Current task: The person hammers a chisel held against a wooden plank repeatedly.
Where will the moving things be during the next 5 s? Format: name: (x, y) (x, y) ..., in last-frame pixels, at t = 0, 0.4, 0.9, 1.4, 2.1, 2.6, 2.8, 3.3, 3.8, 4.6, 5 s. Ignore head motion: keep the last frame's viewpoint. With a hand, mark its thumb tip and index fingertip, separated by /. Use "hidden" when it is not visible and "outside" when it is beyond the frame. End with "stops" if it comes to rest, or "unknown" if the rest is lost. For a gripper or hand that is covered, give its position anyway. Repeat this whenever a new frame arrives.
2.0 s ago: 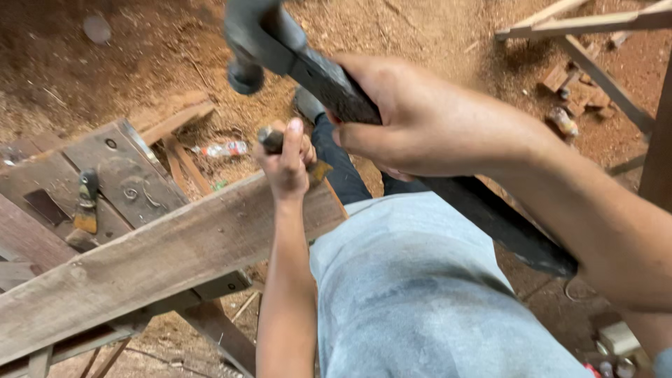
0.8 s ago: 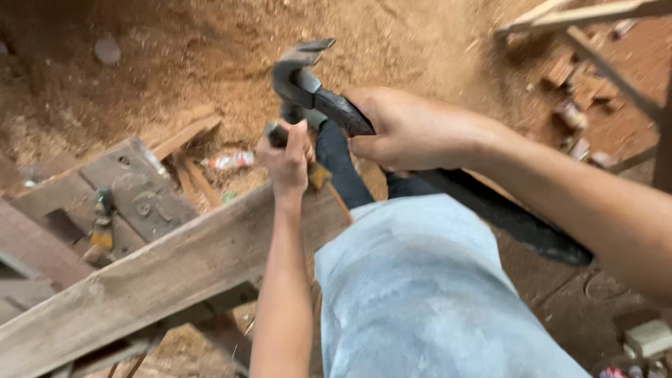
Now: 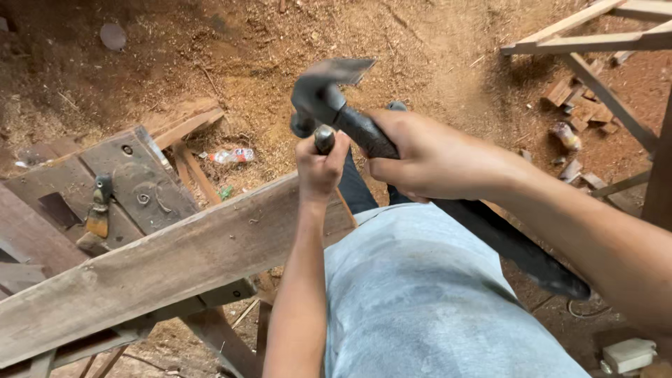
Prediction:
black-handled claw hammer: (404, 163) (416, 139) (406, 123) (392, 135) (403, 133) (396, 126) (413, 173) (422, 138) (421, 101) (410, 115) (418, 118)
metal-capped wood chisel: (324, 153) (328, 152) (320, 150) (319, 151) (317, 150) (317, 149) (316, 153) (320, 143) (316, 136) (308, 135) (310, 131)
left hand: (344, 130)/(341, 152) (347, 127)/(342, 149) (338, 130)/(331, 152) (334, 126)/(329, 146) (325, 117)/(321, 136) (326, 121)/(322, 144) (326, 123)/(326, 134) (334, 118)/(329, 139) (332, 120)/(331, 141) (321, 112)/(319, 136) (321, 108)/(321, 130)
right hand: (368, 165)/(366, 150) (376, 151)/(385, 143) (391, 144)/(379, 117) (375, 143)/(369, 119) (370, 130)/(374, 115) (379, 136)/(377, 116) (361, 161)/(362, 149) (377, 133)/(383, 119) (375, 118)/(385, 105) (375, 123)/(379, 108) (380, 121)/(386, 105)

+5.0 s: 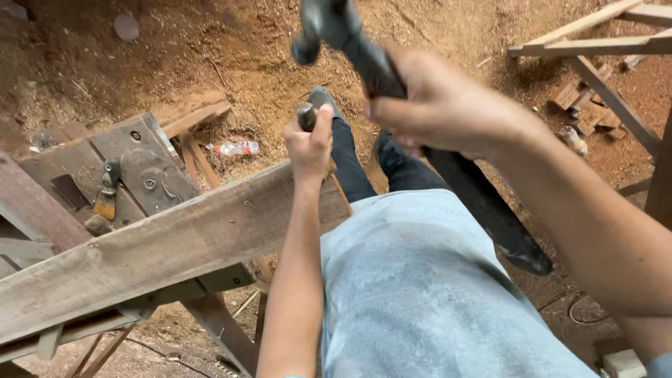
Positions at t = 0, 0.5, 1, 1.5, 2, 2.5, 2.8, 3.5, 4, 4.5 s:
black-handled claw hammer: (415, 126) (423, 125) (422, 156) (412, 176) (474, 194) (538, 178) (545, 178) (492, 198) (495, 193) (500, 177)
metal-capped wood chisel: (314, 134) (326, 138) (326, 149) (309, 155) (291, 183) (376, 159) (386, 166) (369, 152) (349, 153) (363, 152)
left hand: (326, 113)/(324, 134) (342, 120)/(340, 138) (341, 125)/(339, 145) (322, 122)/(321, 142) (277, 155)/(281, 178) (401, 135)/(391, 150) (409, 138)/(398, 159) (391, 133)/(384, 144) (370, 132)/(363, 154) (387, 134)/(373, 154)
right hand: (379, 127)/(385, 112) (379, 121)/(387, 101) (392, 150)/(391, 138) (364, 162)/(363, 150) (417, 185)/(429, 176) (506, 183)/(512, 171) (522, 177)/(524, 175) (449, 187)/(470, 193) (446, 182)/(456, 187) (439, 166)/(439, 158)

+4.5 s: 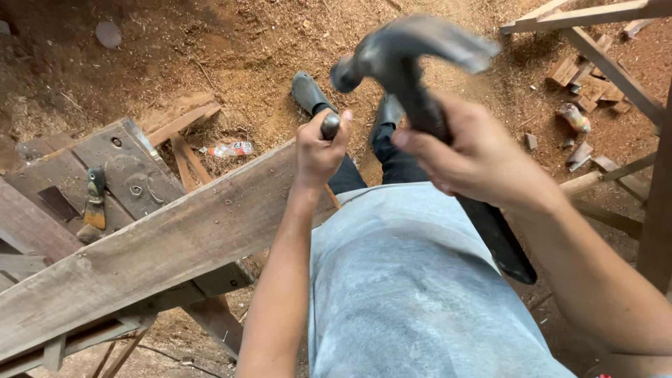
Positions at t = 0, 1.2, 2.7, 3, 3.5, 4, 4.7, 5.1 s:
black-handled claw hammer: (446, 147) (427, 150) (403, 152) (400, 133) (396, 136) (392, 92) (406, 132) (399, 121)
metal-capped wood chisel: (327, 136) (320, 143) (302, 128) (307, 123) (301, 133) (302, 122) (299, 135) (300, 138)
left hand: (349, 115)/(337, 138) (341, 123)/(331, 146) (323, 107)/(319, 126) (325, 98)/(321, 120) (318, 97)/(313, 121) (318, 101)/(315, 125) stops
right hand: (381, 140)/(385, 132) (372, 141)/(375, 130) (341, 137)/(356, 128) (346, 117)/(358, 114) (343, 118)/(348, 106) (357, 95)/(362, 86) (355, 111)/(372, 108) (335, 99)/(356, 100)

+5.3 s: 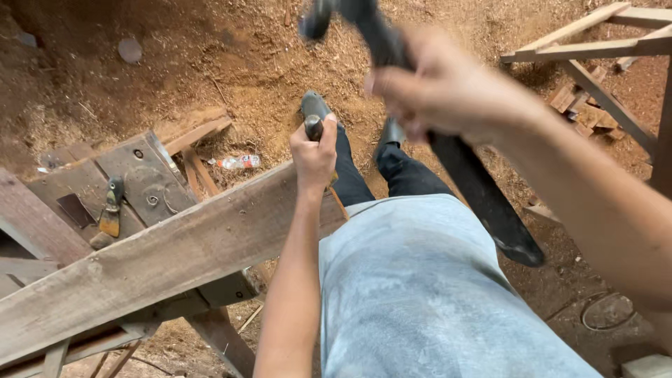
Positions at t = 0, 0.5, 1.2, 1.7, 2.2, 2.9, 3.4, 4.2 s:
black-handled claw hammer: (422, 110) (426, 151) (423, 134) (425, 145) (438, 117) (403, 135) (422, 82) (418, 102)
metal-capped wood chisel: (318, 144) (318, 147) (329, 146) (333, 142) (329, 141) (320, 133) (319, 128) (324, 133)
left hand: (332, 117)/(331, 140) (332, 120)/(332, 144) (343, 121)/(344, 140) (345, 123)/(342, 143) (340, 118)/(338, 143) (331, 109)/(336, 128) (328, 109)/(332, 134) (334, 114)/(335, 140)
right hand: (369, 88)/(381, 85) (365, 135)/(380, 130) (368, 128)/(380, 126) (380, 145)/(391, 144) (376, 99)/(401, 114) (351, 137)/(366, 129) (370, 86)/(383, 79) (371, 111)/(375, 97)

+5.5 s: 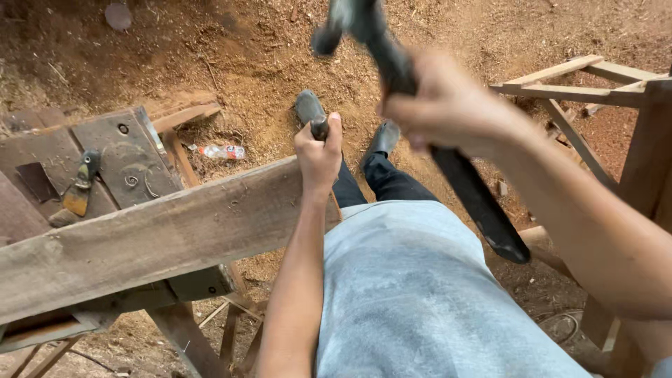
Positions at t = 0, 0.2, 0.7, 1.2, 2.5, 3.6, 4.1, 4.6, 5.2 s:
black-handled claw hammer: (422, 121) (434, 135) (424, 121) (417, 123) (439, 149) (493, 260) (424, 267) (444, 322) (420, 298)
metal-capped wood chisel: (320, 142) (322, 149) (318, 140) (320, 139) (310, 162) (349, 177) (327, 188) (337, 201) (339, 200)
left hand: (335, 116)/(335, 141) (337, 114)/(338, 138) (333, 116)/(335, 138) (334, 114)/(334, 136) (326, 136)/(325, 159) (377, 161)/(363, 183) (354, 169)/(344, 190) (363, 188)/(346, 207) (361, 197)/(353, 207)
right hand: (381, 123)/(387, 105) (384, 127)/(392, 116) (388, 120)/(396, 106) (384, 119)/(386, 108) (393, 141)/(405, 129) (460, 244)/(468, 241) (388, 225)/(398, 228) (400, 282)/(405, 281) (372, 270)/(383, 259)

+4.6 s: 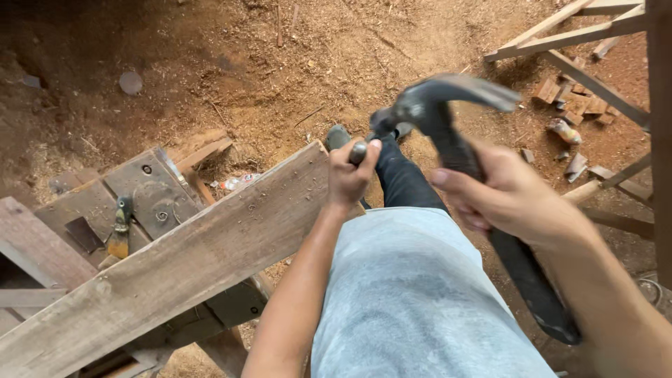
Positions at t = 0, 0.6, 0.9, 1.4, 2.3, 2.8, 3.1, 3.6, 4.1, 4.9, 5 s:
black-handled claw hammer: (478, 200) (452, 200) (445, 177) (424, 181) (452, 202) (448, 213) (441, 195) (452, 210) (458, 198) (462, 192) (452, 147)
metal-capped wood chisel: (355, 162) (356, 157) (350, 160) (339, 161) (360, 158) (340, 161) (346, 158) (343, 156) (345, 161) (337, 162) (344, 161)
left hand: (375, 143)/(365, 165) (374, 147)/(370, 160) (370, 141)/(358, 161) (356, 142)/(348, 161) (384, 147)/(378, 157) (364, 142)/(365, 149) (364, 141)/(356, 161) (363, 142)/(359, 155) (361, 141)/(353, 161) stops
right hand: (424, 176)/(431, 179) (399, 186)/(408, 180) (399, 158)/(397, 143) (388, 164)/(395, 164) (416, 198)/(421, 199) (405, 192)/(415, 197) (402, 167)/(405, 163) (398, 180)/(403, 181) (413, 179)/(419, 182) (415, 172)/(420, 172) (415, 142)/(421, 145)

